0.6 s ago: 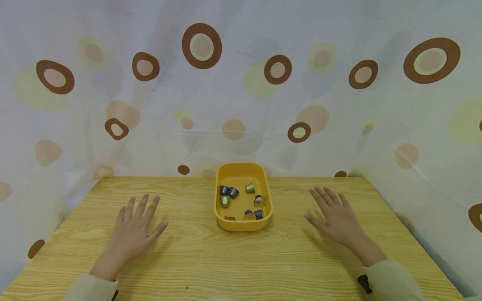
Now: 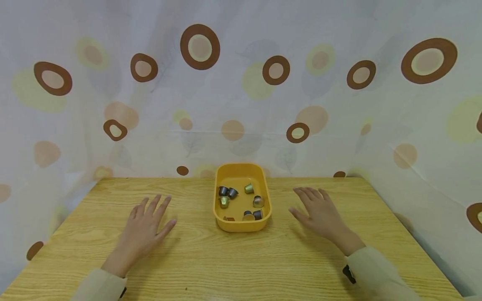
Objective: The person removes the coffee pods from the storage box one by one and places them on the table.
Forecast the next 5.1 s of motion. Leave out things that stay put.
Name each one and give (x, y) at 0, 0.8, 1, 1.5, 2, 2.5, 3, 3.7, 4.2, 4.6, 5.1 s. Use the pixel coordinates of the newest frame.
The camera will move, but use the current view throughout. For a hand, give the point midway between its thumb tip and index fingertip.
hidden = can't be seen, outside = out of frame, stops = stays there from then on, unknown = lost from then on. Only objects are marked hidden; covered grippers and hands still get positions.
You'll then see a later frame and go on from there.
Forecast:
yellow plastic storage box: (242, 198) (242, 198) (242, 198) (242, 198) (242, 198) (242, 198) (243, 198) (243, 203) (244, 208) (244, 211) (245, 214)
left hand: (182, 207) (199, 205) (205, 203) (218, 199) (224, 198) (226, 199) (225, 199) (225, 205) (225, 210) (225, 213) (225, 218)
right hand: (296, 197) (278, 195) (276, 194) (271, 190) (269, 188) (268, 188) (268, 189) (269, 193) (270, 197) (271, 201) (273, 205)

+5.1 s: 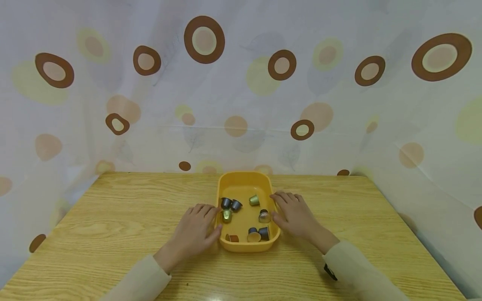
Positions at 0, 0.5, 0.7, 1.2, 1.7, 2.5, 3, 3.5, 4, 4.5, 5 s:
right hand: (275, 202) (276, 206) (277, 207) (277, 209) (277, 209) (268, 198) (262, 197) (260, 198) (258, 202) (259, 204) (260, 206)

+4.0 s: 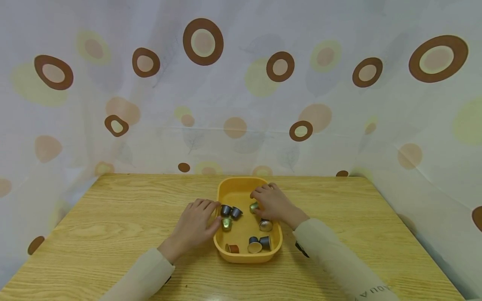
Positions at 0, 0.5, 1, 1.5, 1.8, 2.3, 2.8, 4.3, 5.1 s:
green coffee pod: (254, 208) (254, 208) (254, 208) (255, 208) (255, 208) (255, 208) (257, 205) (275, 189) (287, 201)
right hand: (257, 203) (258, 205) (259, 207) (260, 207) (259, 207) (258, 205) (260, 203) (277, 187) (289, 200)

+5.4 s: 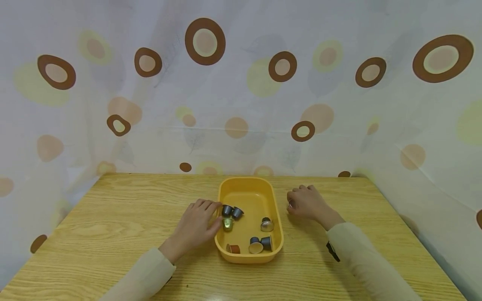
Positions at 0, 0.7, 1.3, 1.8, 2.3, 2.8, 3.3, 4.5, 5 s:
right hand: (292, 204) (291, 205) (290, 204) (289, 199) (285, 195) (276, 195) (268, 205) (268, 220) (268, 221)

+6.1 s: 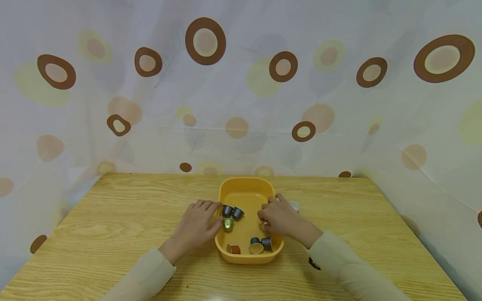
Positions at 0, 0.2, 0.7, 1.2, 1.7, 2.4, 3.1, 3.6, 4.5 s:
dark coffee pod with silver lid: (265, 225) (265, 226) (265, 226) (264, 226) (264, 223) (263, 216) (270, 203) (280, 198) (303, 201)
right hand: (268, 220) (270, 220) (269, 222) (269, 220) (269, 219) (267, 214) (272, 203) (282, 198) (302, 201)

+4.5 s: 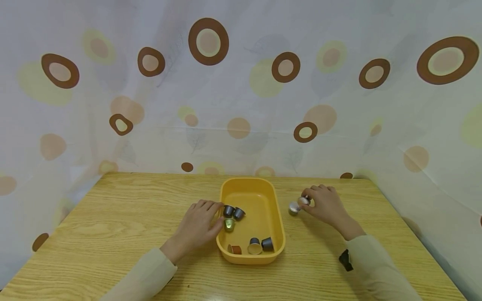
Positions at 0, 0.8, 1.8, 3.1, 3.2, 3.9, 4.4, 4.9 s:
dark coffee pod with silver lid: (304, 201) (311, 208) (309, 210) (311, 209) (311, 209) (315, 209) stops
right hand: (304, 202) (311, 206) (309, 206) (311, 203) (311, 203) (315, 203) (316, 201) (312, 198)

